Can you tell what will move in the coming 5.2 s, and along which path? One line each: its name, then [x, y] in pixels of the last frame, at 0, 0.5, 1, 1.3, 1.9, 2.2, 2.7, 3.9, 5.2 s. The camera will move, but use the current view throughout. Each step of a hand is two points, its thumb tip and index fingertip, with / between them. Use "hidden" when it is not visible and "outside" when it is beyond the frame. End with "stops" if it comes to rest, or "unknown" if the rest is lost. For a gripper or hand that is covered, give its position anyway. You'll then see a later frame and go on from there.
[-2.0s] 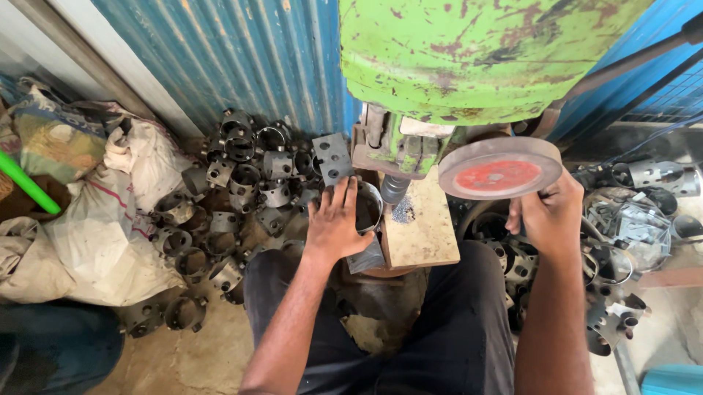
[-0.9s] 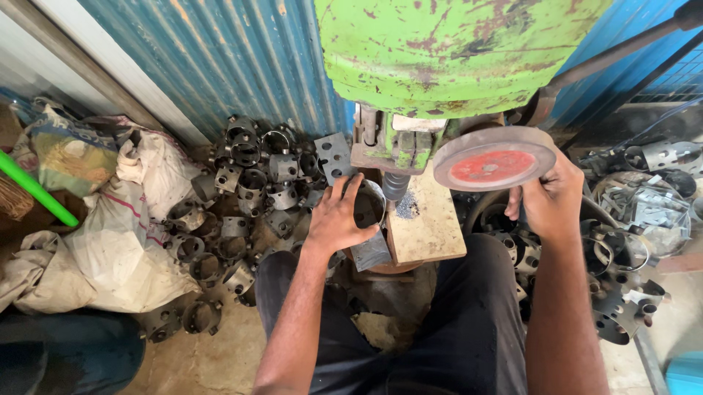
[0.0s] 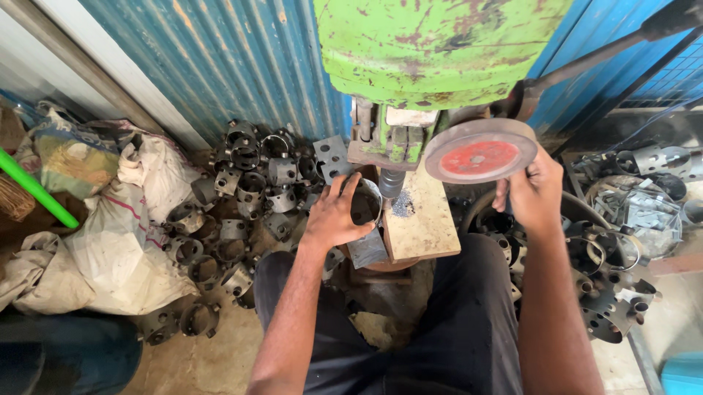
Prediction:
left hand: [370, 228]/[356, 173] [380, 229]/[341, 183] [376, 230]/[349, 175] stops
right hand: [510, 154]/[498, 150] [565, 149]/[570, 98] [547, 126]/[550, 90] [537, 149]/[527, 87] [543, 157]/[529, 89] [545, 158]/[529, 88] [548, 163]/[545, 80] [510, 159]/[527, 104] [510, 152]/[521, 107]

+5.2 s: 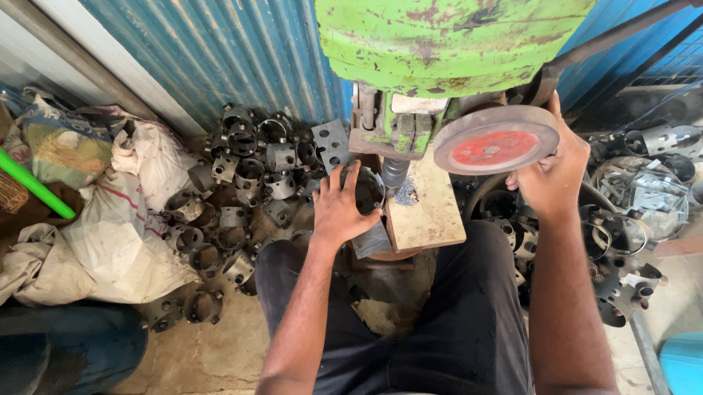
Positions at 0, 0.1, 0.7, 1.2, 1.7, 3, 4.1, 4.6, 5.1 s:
left hand: [377, 215]/[355, 162] [377, 215]/[355, 162] [376, 215]/[355, 161] [377, 197]/[328, 156] [379, 209]/[348, 157] [385, 208]/[347, 161] [376, 214]/[355, 158] stops
right hand: [521, 138]/[535, 89] [521, 137]/[533, 90] [512, 139]/[510, 109] [566, 139]/[541, 128] [565, 139]/[538, 119] [558, 143]/[535, 107] [528, 152]/[511, 143] [532, 154]/[514, 155] [532, 153]/[515, 159]

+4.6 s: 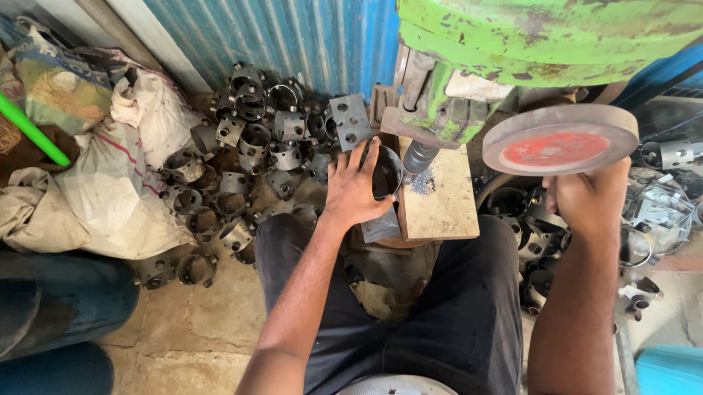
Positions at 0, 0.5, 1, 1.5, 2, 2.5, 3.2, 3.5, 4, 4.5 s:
metal ring collar with nuts: [379, 171] [379, 172] [379, 172] [377, 172] [378, 171] [379, 169] [379, 171] [345, 168] hidden hidden
spoked drill press feed lever: [611, 91] [610, 93] [607, 91] [604, 94] [598, 90] [602, 88] [606, 88] [607, 88] [611, 88] [671, 82]
left hand: [389, 200]/[373, 138] [389, 199]/[372, 138] [388, 200]/[372, 139] [387, 200]/[373, 141] [386, 200]/[373, 140] [388, 200]/[374, 139] [396, 199]/[374, 136] [351, 173]/[321, 135] [411, 216]/[387, 187] [624, 287]/[594, 167]
right hand: [567, 159]/[548, 158] [567, 157]/[549, 161] [561, 156]/[545, 156] [570, 149]/[548, 151] [566, 155]/[552, 137] [568, 144]/[589, 111] [639, 145]/[677, 125] unknown

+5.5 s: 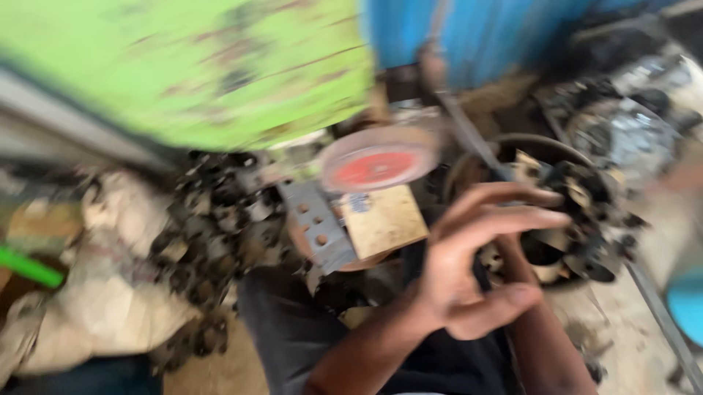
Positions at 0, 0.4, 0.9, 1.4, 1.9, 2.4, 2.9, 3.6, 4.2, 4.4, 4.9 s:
metal ring collar with nuts: hidden [414, 244] [295, 231] [300, 224] [300, 224] [315, 207] stops
spoked drill press feed lever: [434, 71] [427, 76] [426, 77] [431, 79] [442, 72] [453, 69] [451, 73] stops
left hand: [543, 297]/[553, 218] [604, 293]/[603, 209] [599, 267]/[591, 190] [587, 274]/[584, 199] [374, 274]/[338, 229] [341, 225]/[297, 180] stops
right hand: [467, 216]/[480, 187] [428, 295]/[414, 263] [271, 258]/[266, 240] [406, 232]/[417, 205] [474, 111]/[443, 73] [470, 122]/[442, 93] [474, 128]/[434, 94] [441, 127]/[427, 102] [437, 126]/[425, 102] [439, 127]/[428, 102] [438, 131]/[438, 91]

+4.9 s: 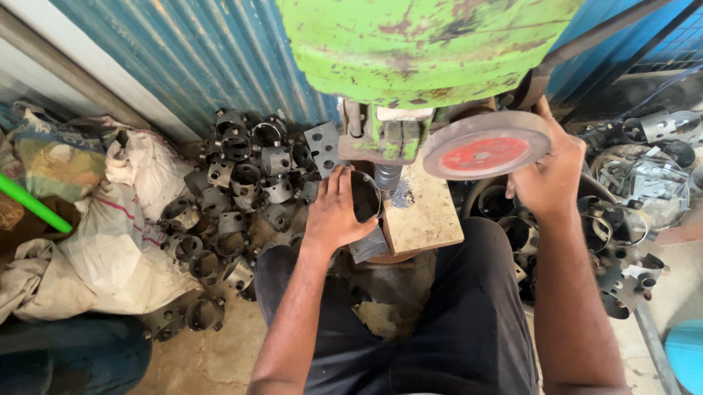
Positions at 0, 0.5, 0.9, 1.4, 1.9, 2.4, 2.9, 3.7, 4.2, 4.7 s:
right hand: [511, 137]/[517, 100] [508, 136]/[513, 101] [506, 134]/[507, 108] [533, 142]/[515, 120] [557, 127]/[554, 145] [550, 136]/[537, 131] [546, 140]/[536, 141] [522, 139]/[508, 125] [521, 152]/[506, 153] [526, 149]/[508, 158]

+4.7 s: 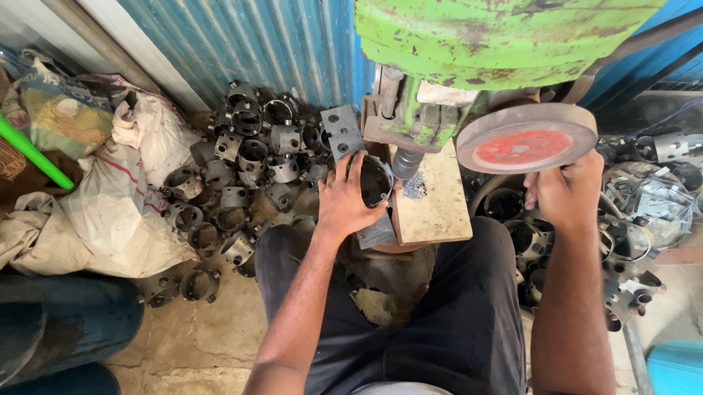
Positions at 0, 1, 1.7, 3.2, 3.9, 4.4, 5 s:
right hand: [549, 152]/[530, 159] [547, 146]/[528, 152] [544, 147]/[523, 146] [631, 131]/[615, 129] [621, 144]/[610, 141] [540, 169]/[567, 149] [538, 159]/[530, 175]

